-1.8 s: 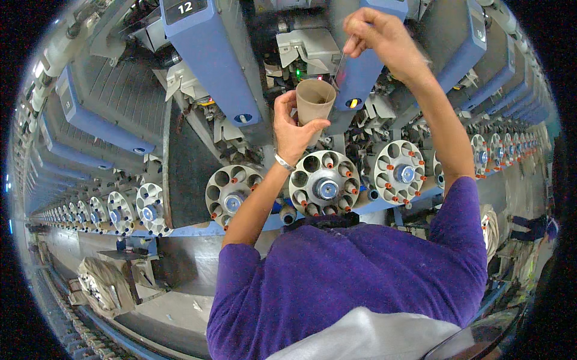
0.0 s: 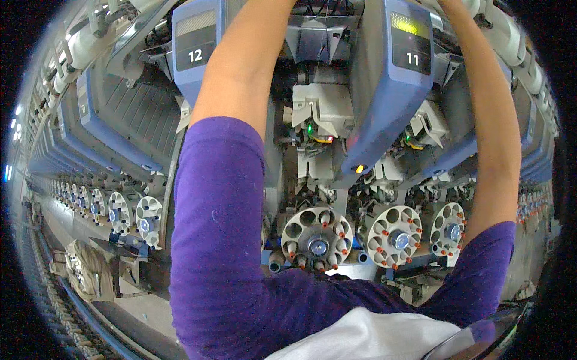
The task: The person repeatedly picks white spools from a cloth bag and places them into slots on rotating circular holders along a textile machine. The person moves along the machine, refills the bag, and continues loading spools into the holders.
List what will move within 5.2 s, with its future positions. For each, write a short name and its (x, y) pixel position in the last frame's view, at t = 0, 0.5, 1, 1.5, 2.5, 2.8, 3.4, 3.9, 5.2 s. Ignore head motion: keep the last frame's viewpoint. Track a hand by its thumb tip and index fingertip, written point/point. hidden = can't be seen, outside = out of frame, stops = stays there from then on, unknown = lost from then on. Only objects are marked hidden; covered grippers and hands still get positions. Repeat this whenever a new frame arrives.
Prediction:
cart with beige cloth bag of white spools: (88, 268) (88, 268) (88, 268) (88, 268) (88, 268) (84, 280) (89, 280) (82, 281) (82, 281)
white spool with blue tip: hidden hidden hidden hidden hidden hidden (83, 273) (67, 258) hidden
left hand: outside (289, 242)/(290, 237) (161, 353)/(156, 343) unknown
right hand: outside (361, 165)/(368, 162) (339, 168)/(345, 154) (139, 281)/(135, 280) (88, 280)/(87, 280) (82, 275)/(81, 273) (87, 280)/(85, 277) (68, 252)/(70, 253) (70, 336)/(71, 335)

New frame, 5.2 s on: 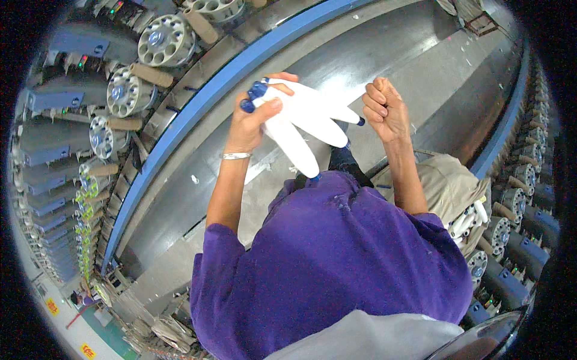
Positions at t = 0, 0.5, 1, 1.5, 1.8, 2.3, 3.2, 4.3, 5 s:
bunch of white spools with blue tips: (298, 117) (336, 15) outside outside outside outside outside hidden hidden
left hand: (279, 105)/(291, 94) outside outside outside outside outside outside outside outside
right hand: (384, 79)/(385, 95) (372, 24)/(379, 28) outside outside outside outside outside outside outside

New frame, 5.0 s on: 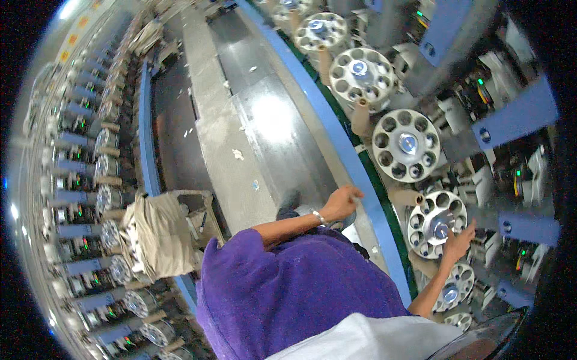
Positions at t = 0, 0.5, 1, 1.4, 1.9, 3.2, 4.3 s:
bunch of white spools with blue tips: hidden hidden hidden hidden (159, 239) (242, 173) (294, 122)
left hand: (356, 203)/(360, 197) (211, 190)/(211, 186) (154, 256)/(154, 257) (147, 252)/(145, 255) (163, 240)/(159, 240) (230, 160)/(239, 166) (306, 85)/(308, 97)
right hand: (452, 230)/(474, 220) (273, 177)/(268, 163) (143, 234)/(138, 230) (155, 226)/(157, 221) (150, 228)/(148, 229) (278, 186)/(279, 177) (395, 206)/(385, 205)

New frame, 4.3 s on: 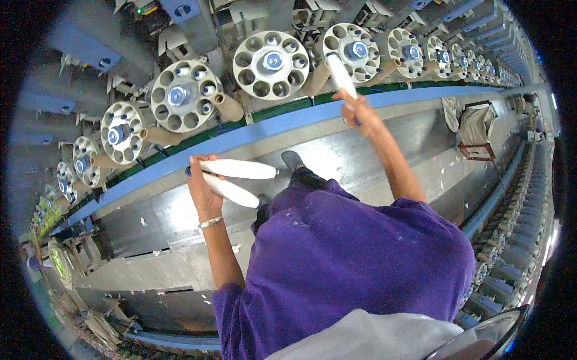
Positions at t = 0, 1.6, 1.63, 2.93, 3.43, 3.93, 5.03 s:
bunch of white spools with blue tips: (233, 180) (358, 78) (349, 74) hidden hidden hidden hidden
white spool with blue tip: hidden hidden hidden hidden hidden (317, 87) (278, 142)
left hand: (191, 158)/(205, 158) (372, 58)/(369, 63) (358, 48)/(355, 54) (267, 49)/(266, 48) (297, 166)/(287, 162) (338, 192)/(328, 193) (285, 168)/(288, 175)
right hand: (341, 89)/(334, 100) (359, 46)/(356, 51) (359, 48)/(357, 52) (327, 39)/(331, 28) (334, 120)/(330, 118) (316, 103)/(314, 99) (310, 142)/(301, 139)

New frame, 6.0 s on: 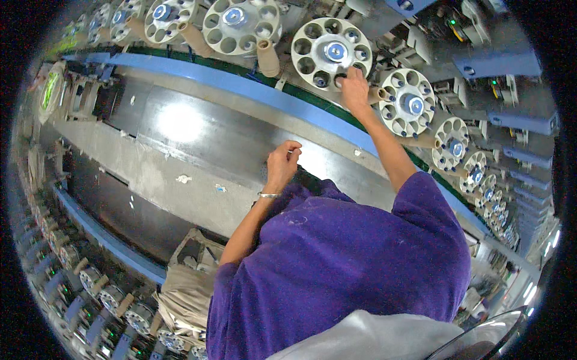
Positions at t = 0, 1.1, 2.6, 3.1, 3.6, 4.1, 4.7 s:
bunch of white spools with blue tips: hidden hidden (190, 333) (176, 304) (145, 254) (126, 197) (228, 112)
left hand: (299, 150)/(298, 146) (187, 327)/(187, 326) (183, 339)/(181, 336) (174, 324)/(170, 312) (138, 269)/(137, 260) (116, 200)/(124, 188) (218, 79)/(231, 82)
right hand: (343, 86)/(341, 81) (169, 255)/(163, 256) (154, 301)/(154, 299) (155, 277)/(168, 280) (153, 232)/(150, 224) (215, 158)/(215, 135) (307, 75)/(295, 78)

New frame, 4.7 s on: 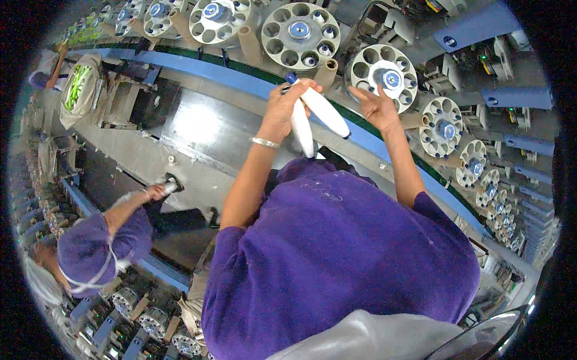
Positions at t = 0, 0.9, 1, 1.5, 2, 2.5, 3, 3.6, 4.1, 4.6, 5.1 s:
bunch of white spools with blue tips: (311, 115) (299, 49) (297, 45) (322, 40) (333, 34) (354, 49) hidden hidden hidden hidden hidden
bunch of white spools with blue tips: hidden hidden hidden hidden hidden hidden hidden hidden hidden (222, 336) (219, 311)
left hand: (306, 81)/(314, 86) outside/(296, 8) outside/(288, 4) outside outside (353, 5)/(355, 3) (342, 56)/(340, 55) (224, 159)/(222, 155) (228, 336)/(227, 335) (225, 342)/(224, 341) (210, 307)/(217, 310)
right hand: (371, 89)/(358, 89) (318, 90)/(315, 104) (347, 99)/(341, 110) (339, 83)/(338, 93) (343, 61)/(350, 66) (373, 79)/(368, 80) (397, 76)/(394, 79) (351, 48)/(351, 31) (192, 286)/(190, 288) (210, 309)/(213, 304) (217, 312)/(220, 308)

